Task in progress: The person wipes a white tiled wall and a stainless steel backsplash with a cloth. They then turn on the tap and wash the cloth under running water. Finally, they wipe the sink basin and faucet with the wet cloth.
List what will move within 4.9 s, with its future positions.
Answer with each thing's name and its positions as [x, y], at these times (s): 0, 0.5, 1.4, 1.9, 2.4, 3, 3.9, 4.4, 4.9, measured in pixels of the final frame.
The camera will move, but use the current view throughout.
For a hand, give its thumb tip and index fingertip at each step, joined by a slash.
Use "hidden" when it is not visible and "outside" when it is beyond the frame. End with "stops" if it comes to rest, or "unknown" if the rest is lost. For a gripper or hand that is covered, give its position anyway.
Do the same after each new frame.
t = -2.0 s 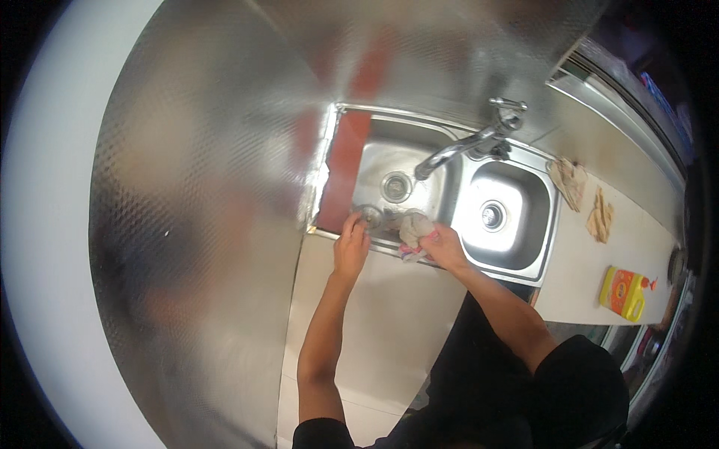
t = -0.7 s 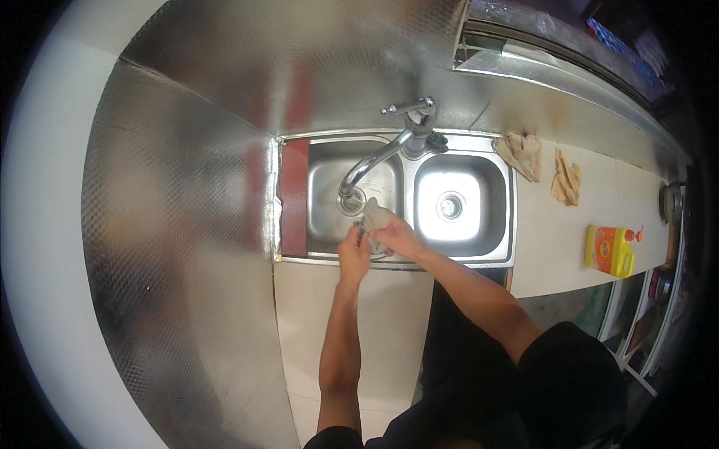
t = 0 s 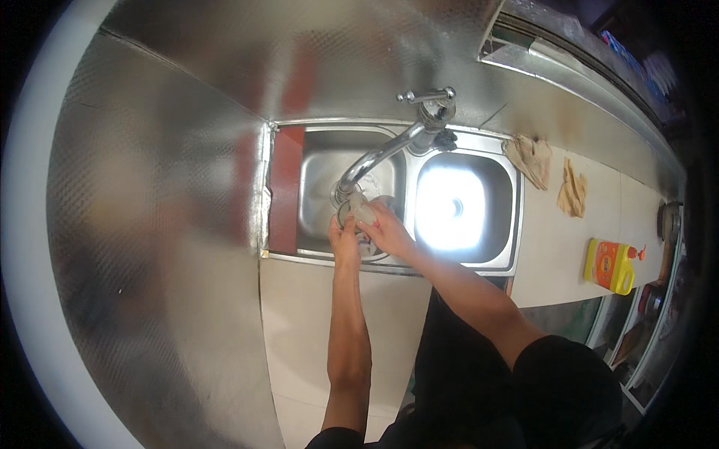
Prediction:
grey and pink cloth: [362, 211] [376, 230] [388, 236] [397, 232] [371, 230] [364, 245] [374, 227] [397, 222] [388, 211]
round metal sink stopper: [346, 214] [358, 220] [365, 227] [375, 224] [351, 226] [348, 231] [338, 229] [313, 203] [303, 191]
left hand: [354, 214]/[354, 209] [360, 214]/[358, 210] [368, 231]/[370, 228] [367, 221]/[373, 220] [353, 223]/[355, 224] [351, 225]/[353, 228] [338, 227]/[331, 234] [315, 213]/[310, 215] [302, 197]/[308, 204]
right hand: [361, 224]/[362, 206] [370, 224]/[370, 226] [376, 216]/[381, 228] [384, 213]/[386, 220] [381, 246]/[365, 225] [378, 253]/[360, 239] [383, 224]/[381, 206] [407, 197]/[405, 194] [399, 187]/[393, 183]

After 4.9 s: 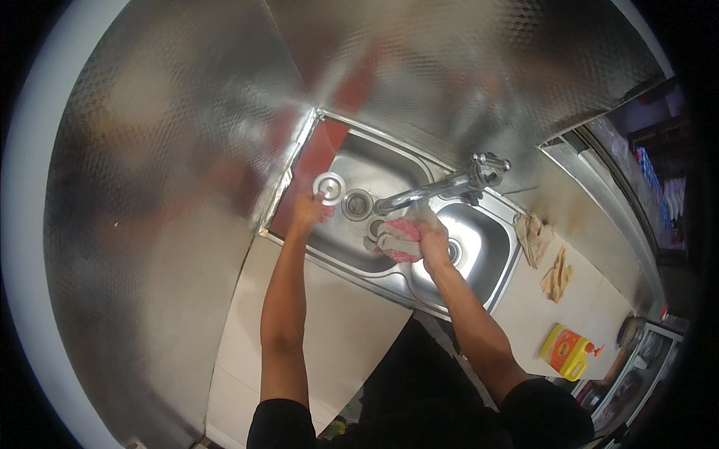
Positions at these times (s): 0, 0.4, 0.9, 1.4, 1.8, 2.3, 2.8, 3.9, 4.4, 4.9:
grey and pink cloth: [401, 238] [413, 252] [415, 251] [384, 245] [355, 250] [366, 250] [432, 249] [461, 186] [460, 185] [448, 192]
round metal sink stopper: [328, 187] [334, 211] [322, 180] [310, 156] stops
dark steel wool scrubber: [472, 196] [472, 196] [472, 196] [472, 196] [472, 196] [472, 196] [472, 196] [340, 247] [275, 207] [267, 212]
left hand: [323, 192]/[325, 200] [330, 213]/[330, 223] [321, 185]/[328, 193] [351, 225]/[372, 229] [343, 232]/[344, 226] [338, 228]/[343, 215] [438, 246]/[428, 216] [338, 259]/[333, 254] [276, 219]/[267, 212] [273, 214]/[259, 206]
right hand: [419, 222]/[415, 215] [429, 236]/[426, 233] [429, 235]/[425, 233] [410, 227]/[388, 221] [445, 234]/[459, 204] [478, 217]/[487, 187] [450, 241]/[440, 230] [438, 194]/[471, 174] [443, 196]/[463, 180] [438, 208]/[455, 196]

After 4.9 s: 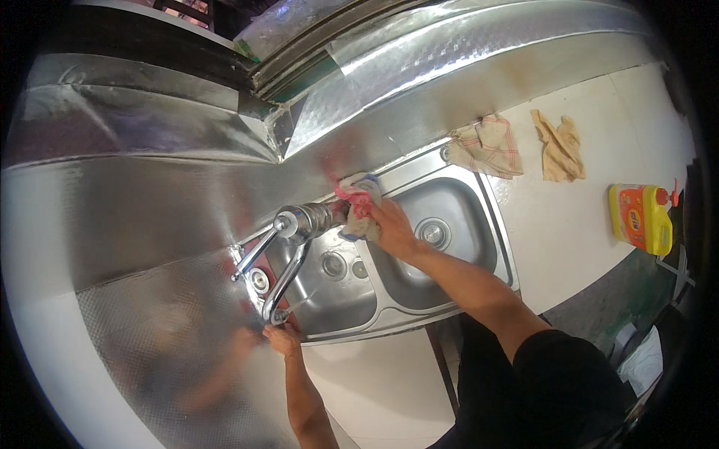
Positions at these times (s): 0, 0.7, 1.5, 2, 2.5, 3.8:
grey and pink cloth: [358, 207] [362, 199] [336, 211] [356, 202] [289, 221] [313, 230]
chrome faucet: [292, 241] [292, 241] [292, 241] [292, 241] [275, 265] [288, 243]
left hand: [286, 321]/[272, 325] [238, 314]/[219, 291] [263, 287]/[242, 256] [248, 285]/[268, 256] [256, 271]/[272, 262] [262, 265]/[280, 262]
right hand: [365, 227]/[367, 203] [353, 225]/[359, 196] [318, 241]/[325, 213] [345, 228]/[355, 202] [290, 254]/[269, 209] [303, 245]/[300, 219]

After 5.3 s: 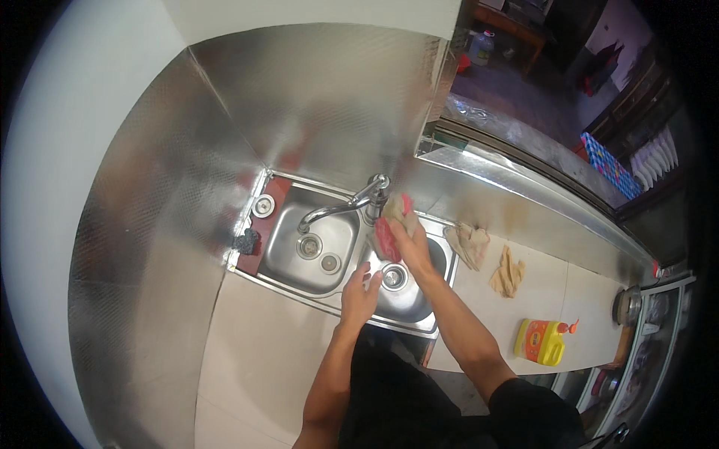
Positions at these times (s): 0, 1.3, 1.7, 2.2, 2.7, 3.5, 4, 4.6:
grey and pink cloth: [394, 226] [381, 217] [376, 227] [362, 226] [368, 231] [380, 228] [345, 239] [368, 225]
left hand: [379, 274]/[368, 265] [351, 336]/[348, 331] [362, 276]/[358, 270] [330, 216]/[343, 207] [346, 212]/[346, 218] [342, 229]/[342, 218] [306, 231]/[314, 217] [352, 212]/[364, 200]
right hand: [392, 220]/[395, 209] [362, 228]/[375, 212] [368, 253]/[373, 246] [390, 278]/[390, 257] [398, 306]/[396, 297] [362, 219]/[368, 204] [375, 256]/[381, 242] [430, 305]/[432, 297]

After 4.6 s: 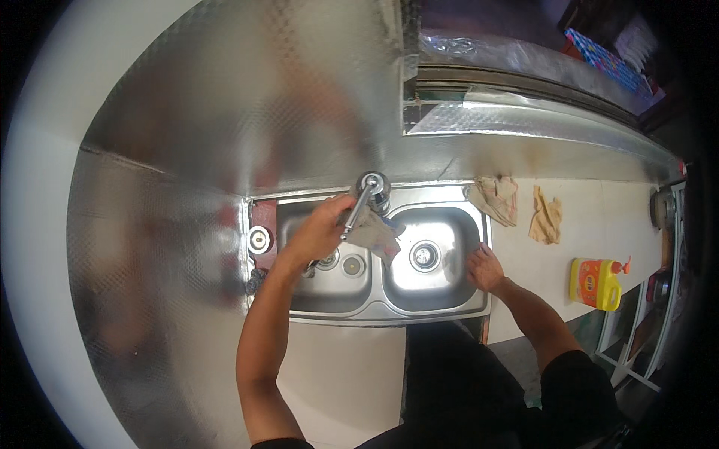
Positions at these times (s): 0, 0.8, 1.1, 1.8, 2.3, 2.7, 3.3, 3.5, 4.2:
grey and pink cloth: [373, 232] [372, 239] [390, 228] [382, 232] [374, 206] [374, 197] [368, 195] [367, 198] [347, 191]
left hand: [349, 224]/[357, 204] [348, 209]/[355, 213] [339, 224]/[343, 222] [337, 212]/[341, 211] [342, 219]/[364, 177] [364, 214]/[382, 181] [352, 216]/[376, 187] [353, 208]/[373, 181] [351, 183]/[359, 172]
right hand: [470, 274]/[471, 264] [465, 276]/[466, 269] [467, 276]/[469, 270] [465, 277]/[466, 271] [466, 277]/[468, 271] [468, 281]/[468, 272] [471, 280]/[471, 273] [470, 281]/[472, 273] [365, 212]/[377, 216]

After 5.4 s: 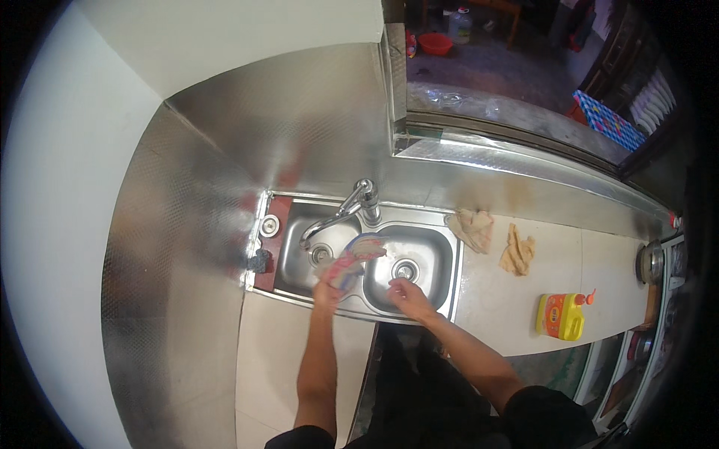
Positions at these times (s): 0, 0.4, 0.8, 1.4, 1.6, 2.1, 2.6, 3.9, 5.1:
grey and pink cloth: [352, 262] [394, 247] [390, 198] [379, 194] [377, 220] [393, 227] [385, 213] [377, 223] [401, 254]
left hand: [331, 269]/[339, 262] [376, 239]/[366, 226] [372, 201]/[358, 181] [350, 194]/[362, 182] [350, 194]/[363, 183] [349, 192]/[360, 182] [349, 187]/[360, 180] [353, 185]/[365, 178] [412, 277]/[411, 271]
right hand: [387, 293]/[390, 283] [406, 239]/[401, 234] [381, 175]/[380, 163] [375, 216]/[374, 193] [373, 217]/[371, 198] [401, 213]/[396, 206] [388, 209]/[382, 198] [387, 205]/[394, 205] [416, 236]/[414, 239]

